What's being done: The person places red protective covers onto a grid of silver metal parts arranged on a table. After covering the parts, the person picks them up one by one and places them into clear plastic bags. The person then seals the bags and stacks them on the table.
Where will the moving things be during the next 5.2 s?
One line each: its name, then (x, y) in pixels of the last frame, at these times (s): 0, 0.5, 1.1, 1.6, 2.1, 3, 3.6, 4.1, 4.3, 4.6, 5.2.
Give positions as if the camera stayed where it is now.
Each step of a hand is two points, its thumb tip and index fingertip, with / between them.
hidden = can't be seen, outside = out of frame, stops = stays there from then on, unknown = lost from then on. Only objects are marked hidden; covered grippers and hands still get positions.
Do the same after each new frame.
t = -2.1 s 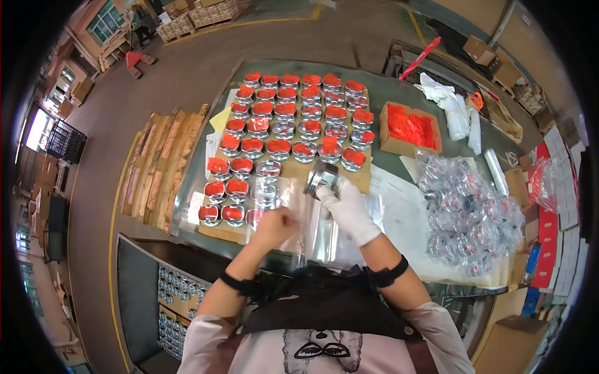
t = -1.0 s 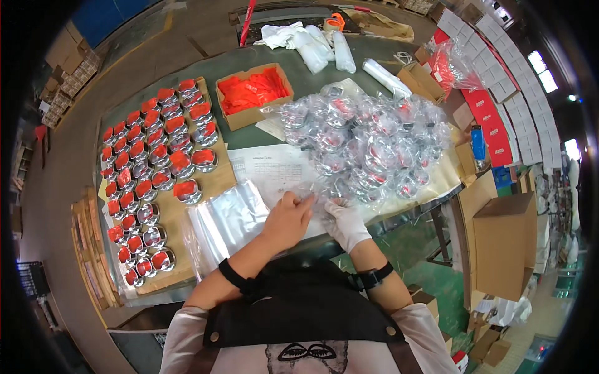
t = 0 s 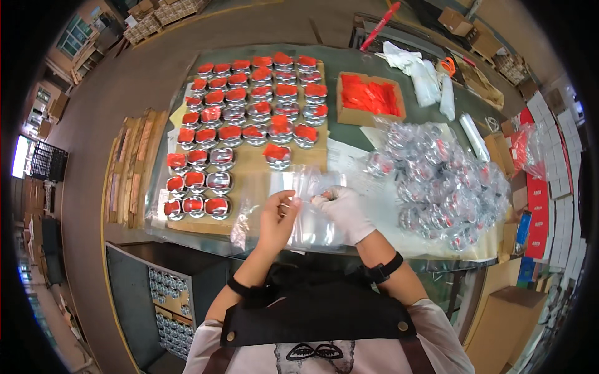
silver piston with red cover: (277, 155) (291, 150) (328, 190) (386, 221) (379, 197) (382, 193) stops
silver piston with red cover: (305, 136) (305, 136) (305, 136) (305, 136) (305, 136) (304, 133) (274, 207) (370, 208) (388, 222) (382, 214) (412, 176)
clear plastic bag: (304, 201) (230, 179) (319, 195) (382, 215) (377, 195) (380, 192) stops
clear plastic bag: hidden hidden hidden (311, 205) (311, 205) (204, 203) (267, 195) (366, 210) (376, 217) (369, 211) (405, 173)
left hand: (305, 210)/(301, 204) (243, 196)/(241, 191) (352, 211)/(352, 208) (369, 220)/(370, 214) (319, 213)/(309, 206) (202, 213)/(201, 209) (269, 196)/(269, 189) (350, 190)/(361, 197) (367, 230)/(365, 222) (363, 233)/(361, 227) (333, 211)/(322, 205)
right hand: (309, 200)/(316, 206) (285, 152)/(288, 147) (329, 220)/(331, 207) (386, 218)/(386, 217) (389, 198)/(390, 199) (304, 143)/(313, 139) (278, 212)/(284, 197) (372, 229)/(384, 217) (380, 231)/(381, 221) (379, 225)/(376, 217) (399, 177)/(407, 179)

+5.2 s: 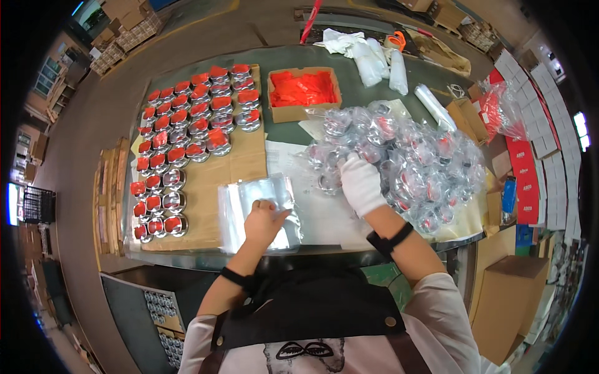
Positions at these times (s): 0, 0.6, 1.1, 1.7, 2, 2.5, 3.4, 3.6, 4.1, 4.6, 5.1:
silver piston with red cover: (218, 142) (218, 142) (237, 141) (223, 192) (307, 214) (330, 215) (353, 170) (362, 143) hidden hidden hidden
silver piston with red cover: (175, 225) (175, 225) (175, 225) (175, 225) (175, 225) (175, 225) (175, 225) (175, 225) (175, 225) (172, 227) (203, 212)
clear plastic bag: (259, 208) (227, 200) (215, 187) (206, 204) (301, 210) (323, 209) (352, 168) (360, 141) hidden hidden hidden
clear plastic bag: hidden hidden hidden hidden (258, 210) (258, 210) (258, 210) (263, 209) (216, 213) (135, 278) (201, 214)
left hand: (281, 212)/(271, 209) (238, 215)/(236, 208) (227, 204)/(227, 205) (239, 209)/(242, 200) (285, 197)/(302, 199) (320, 237)/(316, 228) (286, 216)/(275, 215) (284, 212)/(278, 211) (200, 230)/(214, 227) (131, 290)/(131, 284) (218, 226)/(221, 229)
right hand: (342, 166)/(352, 167) (227, 211)/(232, 212) (239, 145)/(239, 138) (237, 219)/(233, 203) (312, 219)/(323, 203) (341, 221)/(343, 218) (343, 175)/(352, 169) (346, 151)/(358, 149) (195, 229)/(205, 235) (173, 238)/(180, 232) (205, 226)/(212, 201)

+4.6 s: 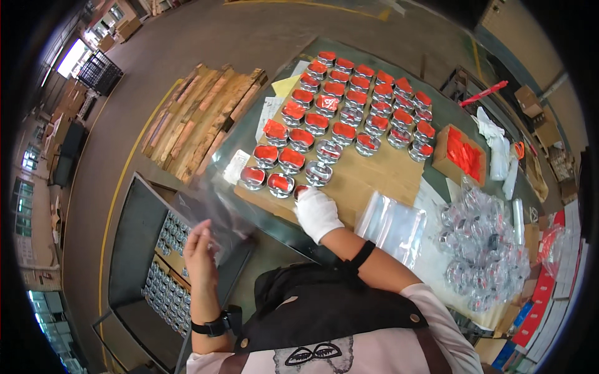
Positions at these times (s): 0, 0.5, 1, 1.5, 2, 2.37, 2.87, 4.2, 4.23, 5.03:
silver piston with red cover: (303, 194) (356, 203) (336, 203) (334, 202) (407, 241) (445, 262) hidden hidden hidden hidden
silver piston with red cover: (318, 173) (318, 173) (318, 173) (318, 173) (318, 173) (318, 173) (318, 173) (337, 188) (337, 189) (346, 198)
clear plastic bag: (213, 217) (338, 200) (331, 201) (331, 198) (407, 236) (445, 259) hidden hidden hidden hidden
clear plastic bag: (391, 227) (391, 227) (391, 227) (391, 227) (391, 227) (386, 229) (382, 220) (336, 184) (336, 185) (347, 195)
left hand: (205, 229)/(208, 222) (339, 218)/(337, 222) (311, 184)/(323, 188) (325, 215)/(319, 209) (373, 228)/(375, 221) (402, 241)/(397, 238) (363, 225)/(364, 217) (324, 167)/(330, 171) (326, 173)/(333, 172) (337, 199)/(341, 185)
right hand: (293, 204)/(304, 202) (348, 217)/(366, 199) (334, 220)/(334, 207) (340, 218)/(337, 208) (403, 254)/(410, 243) (433, 260)/(440, 258) (387, 205)/(380, 223) (335, 199)/(345, 193) (336, 198)/(345, 193) (356, 209)/(355, 206)

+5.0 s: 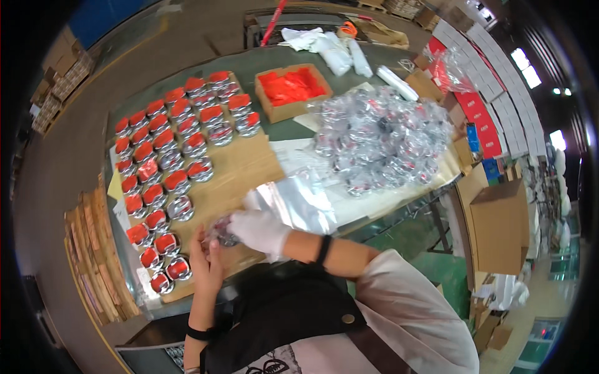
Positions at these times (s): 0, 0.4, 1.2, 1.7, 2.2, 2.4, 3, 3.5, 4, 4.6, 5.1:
silver piston with red cover: (225, 231) (376, 167) hidden hidden hidden hidden hidden hidden hidden hidden hidden
silver piston with red cover: (181, 209) (181, 209) (181, 209) (199, 192) (233, 225) (221, 220) (226, 236) (224, 241) (234, 240) (229, 234) (381, 146)
clear plastic bag: (222, 229) (375, 165) hidden hidden hidden hidden hidden hidden hidden hidden hidden
clear plastic bag: (295, 206) (287, 206) (183, 252) (149, 209) (223, 219) (209, 217) (211, 223) (219, 234) (235, 234) (227, 232) (378, 145)
left hand: (217, 242)/(210, 228) (306, 208)/(298, 205) (168, 269)/(175, 264) (160, 230)/(156, 223) (222, 223)/(222, 217) (217, 228)/(209, 220) (214, 232)/(212, 227) (193, 233)/(199, 225) (232, 259)/(223, 247) (234, 251)/(229, 240) (303, 205)/(296, 204)
right hand: (240, 230)/(238, 227) (366, 170)/(370, 166) (185, 240)/(190, 246) (198, 197)/(203, 197) (235, 236)/(233, 225) (219, 228)/(217, 222) (220, 236)/(225, 229) (230, 236)/(232, 214) (249, 248)/(244, 242) (241, 235)/(240, 230) (365, 159)/(371, 151)

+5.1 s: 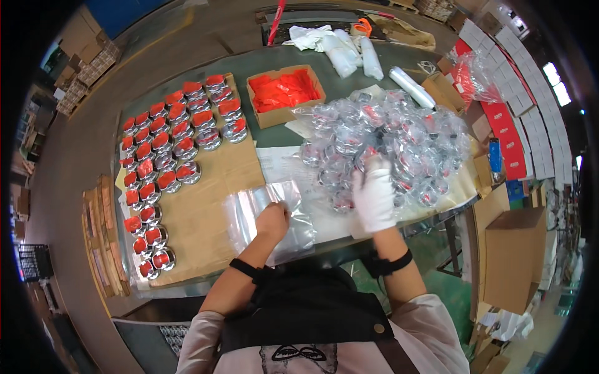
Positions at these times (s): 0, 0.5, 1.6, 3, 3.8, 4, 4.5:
silver piston with red cover: (163, 259) (163, 259) (200, 232) (385, 146) hidden hidden hidden
silver piston with red cover: (155, 237) (155, 237) (155, 237) (155, 237) (153, 234) (165, 234) (202, 243)
clear plastic bag: (270, 215) (191, 236) (194, 240) (382, 146) hidden hidden hidden
clear plastic bag: hidden hidden (232, 234) (272, 213) (108, 282) (102, 271) (169, 231)
left hand: (289, 214)/(282, 212) (189, 258)/(188, 247) (194, 256)/(199, 249) (293, 211)/(283, 209) (118, 290)/(119, 285) (118, 276)/(119, 272) (189, 234)/(191, 230)
right hand: (352, 174)/(361, 164) (178, 239)/(188, 252) (196, 233)/(200, 233) (381, 137)/(388, 141) (157, 243)/(164, 239) (166, 237)/(172, 234) (202, 253)/(206, 239)

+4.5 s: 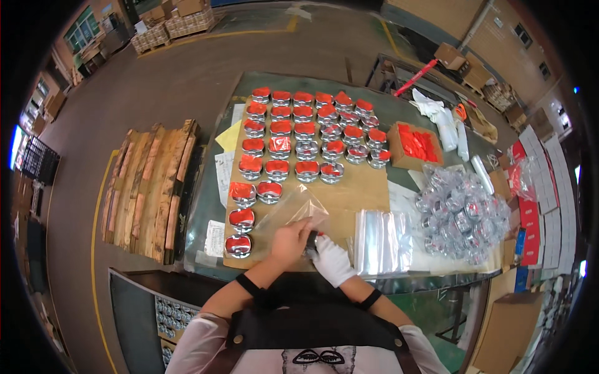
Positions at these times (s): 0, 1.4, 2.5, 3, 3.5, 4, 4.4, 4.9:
silver piston with red cover: (315, 241) (422, 257) hidden hidden hidden hidden hidden hidden
silver piston with red cover: (239, 246) (239, 246) (239, 246) (309, 228) (325, 226) (307, 226) (295, 223) (455, 255)
clear plastic bag: (298, 217) (432, 251) hidden hidden hidden hidden hidden hidden
clear plastic bag: (384, 241) (384, 241) (233, 270) (252, 225) (315, 227) (309, 227) (295, 220) (455, 253)
left hand: (311, 228)/(310, 225) (374, 237)/(370, 232) (202, 265)/(202, 261) (264, 241)/(264, 229) (346, 244)/(346, 243) (311, 240)/(309, 230) (290, 236)/(286, 225) (390, 246)/(385, 241)
right hand: (309, 250)/(318, 238) (423, 262)/(423, 256) (250, 244)/(255, 248) (314, 227)/(309, 222) (328, 228)/(328, 225) (325, 236)/(326, 224) (295, 229)/(298, 227) (447, 261)/(452, 257)

